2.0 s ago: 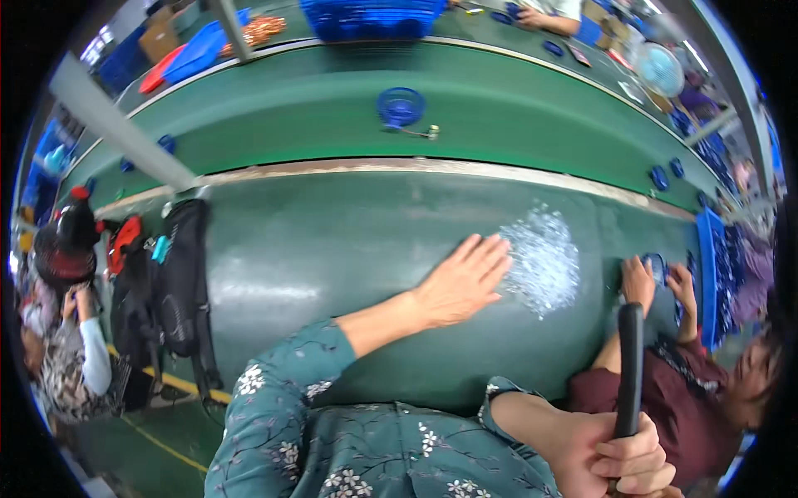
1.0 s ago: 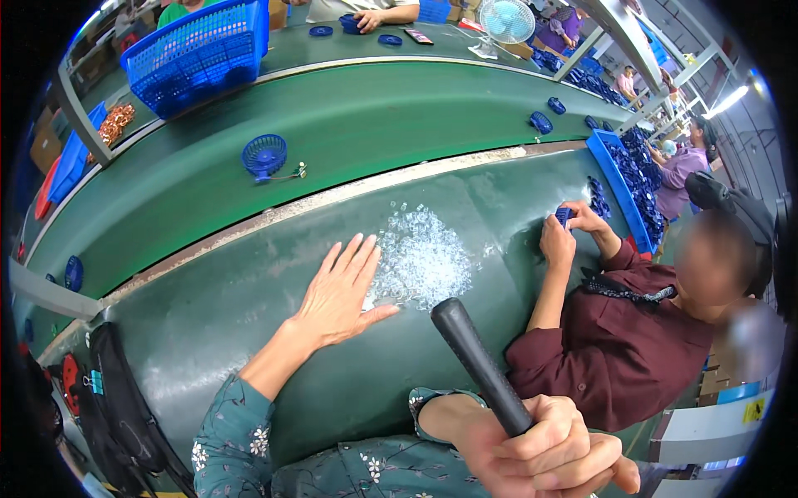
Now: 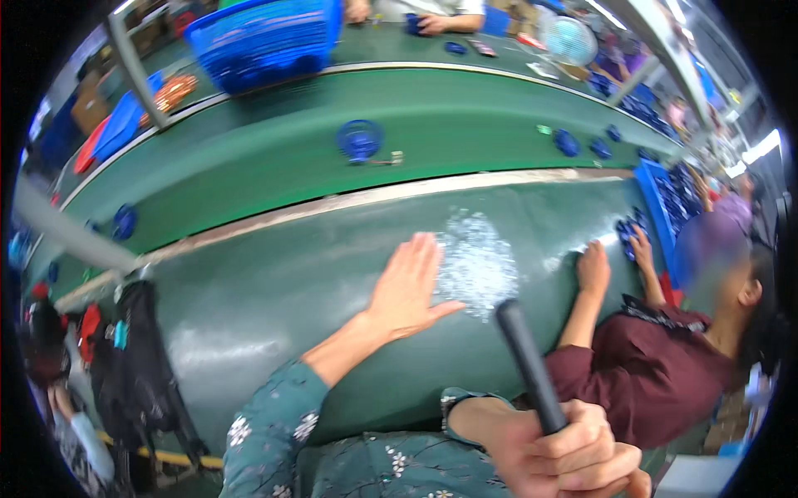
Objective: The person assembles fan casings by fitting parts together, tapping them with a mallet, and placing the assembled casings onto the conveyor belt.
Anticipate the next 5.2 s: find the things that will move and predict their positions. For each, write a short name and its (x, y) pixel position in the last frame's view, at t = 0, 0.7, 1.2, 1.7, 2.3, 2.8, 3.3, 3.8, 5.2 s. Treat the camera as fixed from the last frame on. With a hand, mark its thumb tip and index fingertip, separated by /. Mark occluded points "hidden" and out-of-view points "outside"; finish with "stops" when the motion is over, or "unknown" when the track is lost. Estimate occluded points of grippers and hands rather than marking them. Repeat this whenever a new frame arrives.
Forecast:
mallet with yellow tip and black grip: (549, 413) (569, 400) (578, 394) (579, 396) (584, 394) (590, 391) (590, 386) (578, 379) (359, 299)
blue fan casing with wired circuit board: hidden hidden (106, 220) (106, 220) (106, 220) (106, 220) (106, 220) (106, 220) (196, 226)
left hand: (462, 305)/(439, 244) (476, 285)/(450, 236) (314, 311)/(320, 285) (409, 264)/(417, 257) (420, 282)/(424, 278) (423, 275)/(430, 274) (434, 277)/(443, 268) (437, 278)/(443, 266) (183, 248)/(188, 242)
right hand: (626, 496)/(670, 481) (640, 483)/(663, 474) (651, 466)/(698, 450) (651, 468)/(696, 454) (656, 461)/(703, 447) (662, 456)/(710, 437) (661, 448)/(685, 440) (654, 447)/(690, 424) (331, 292)/(333, 303)

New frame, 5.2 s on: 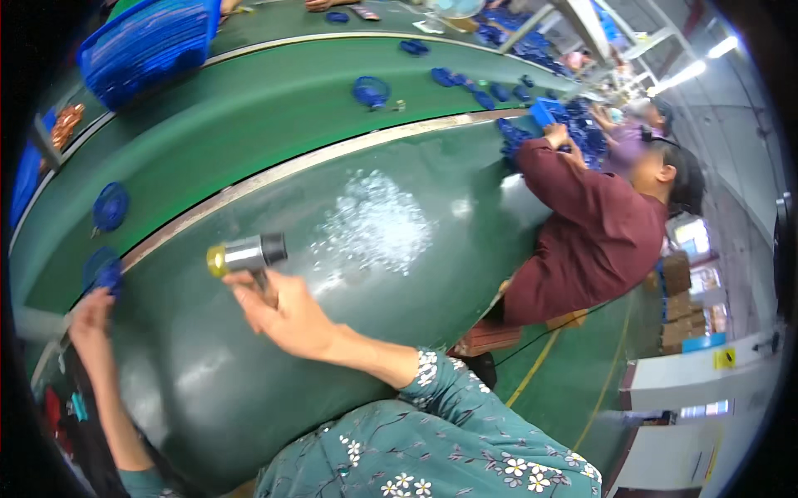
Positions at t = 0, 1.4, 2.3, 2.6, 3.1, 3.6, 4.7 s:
mallet with yellow tip and black grip: (266, 289) (269, 298) (303, 335) (288, 366) (286, 365) (299, 313) (342, 282)
blue fan casing with wired circuit board: (102, 271) (217, 349) (225, 330) (237, 331) (265, 378) (260, 366) (268, 370)
left hand: (98, 300)/(100, 291) (248, 349)/(264, 341) (246, 343)/(254, 326) (248, 349)/(257, 354) (249, 382)/(267, 384) (294, 384)/(284, 366) (294, 382)/(243, 348)
right hand: (237, 290)/(243, 301) (248, 317)/(254, 291) (300, 351)/(300, 346) (287, 373)/(271, 357) (276, 369)/(278, 366) (291, 323)/(298, 313) (336, 285)/(340, 276)

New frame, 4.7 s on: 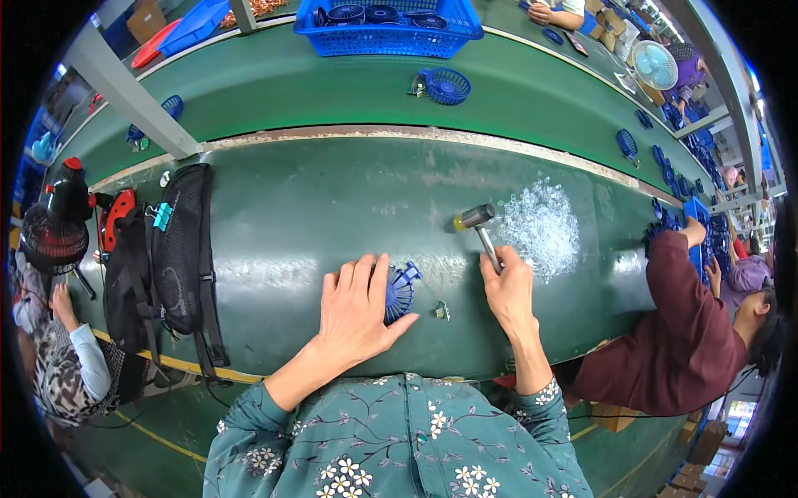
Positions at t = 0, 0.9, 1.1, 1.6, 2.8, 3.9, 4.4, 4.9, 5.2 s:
mallet with yellow tip and black grip: (494, 259) (469, 280) (473, 277) (474, 276) (514, 289) (458, 257) (474, 245) (462, 233) (441, 288)
blue fan casing with wired circuit board: (390, 294) (420, 306) (415, 304) (410, 287) (481, 79) stops
blue fan casing with wired circuit board: (171, 108) (171, 108) (171, 108) (171, 108) (238, 87) (441, 264) (427, 259) (418, 245) (399, 229)
left hand: (407, 316)/(387, 260) (421, 331)/(417, 268) (421, 328)/(414, 265) (421, 317)/(392, 253) (248, 107)/(234, 91) (404, 273)/(419, 253) (402, 272)/(412, 268) (411, 270)/(425, 273) (397, 261)/(411, 260)
right hand: (488, 258)/(494, 252) (452, 268)/(437, 279) (455, 270)/(436, 275) (443, 280)/(440, 269) (487, 267)/(469, 270) (434, 249)/(429, 255) (458, 228)/(444, 247) (436, 224)/(436, 247) (415, 295)/(415, 287)

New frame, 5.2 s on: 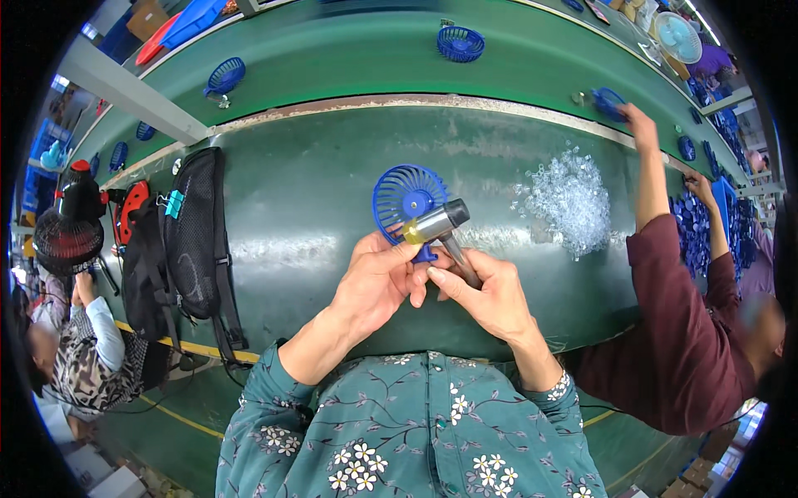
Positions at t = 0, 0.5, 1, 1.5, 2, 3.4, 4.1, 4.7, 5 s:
mallet with yellow tip and black grip: (464, 265) (468, 266) (444, 283) (491, 236) (513, 244) (525, 246) (494, 260) (499, 263) (482, 270)
blue fan casing with wired circuit board: (410, 203) (424, 209) (432, 224) (416, 276) (416, 262) (421, 271) (437, 290) (437, 280) (427, 278)
left hand: (417, 237)/(431, 236) (419, 241)/(426, 227) (422, 233)/(433, 266) (438, 300)/(434, 279) (433, 294)/(440, 270) (430, 298)/(422, 240) (442, 313)/(443, 252) (418, 309)/(436, 262) (435, 299)/(435, 273)
right hand: (436, 273)/(437, 264) (464, 279)/(458, 264) (444, 282)/(435, 257) (454, 240)/(458, 246) (504, 249)/(504, 224) (500, 239)/(496, 237) (477, 245)/(462, 259) (467, 263)/(464, 270) (450, 274)/(447, 277)

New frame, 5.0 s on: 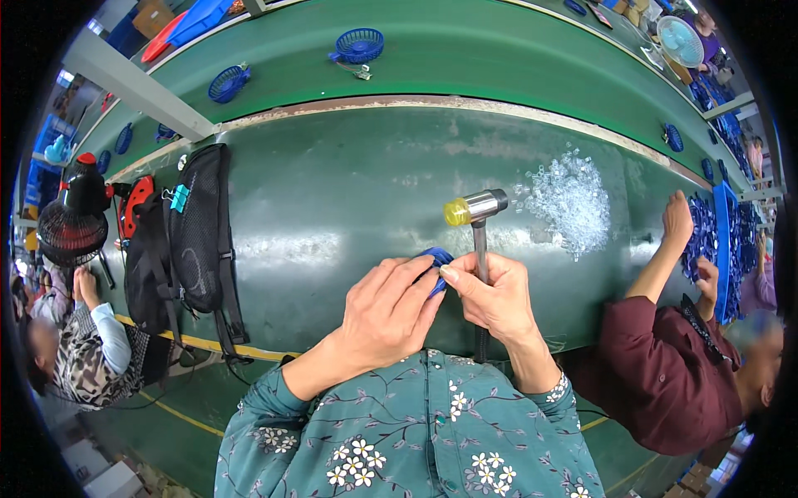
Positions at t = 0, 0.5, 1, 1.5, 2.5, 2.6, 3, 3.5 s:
mallet with yellow tip and black grip: (481, 268) (481, 271) (484, 271) (484, 274) (472, 281) (479, 269) stops
left hand: (435, 296)/(435, 270) (432, 288)/(429, 273) (430, 279)/(431, 264) (433, 279)/(435, 265) (435, 281)/(435, 263) (436, 281)/(434, 263) (428, 304)/(417, 295) (426, 299)/(417, 289)

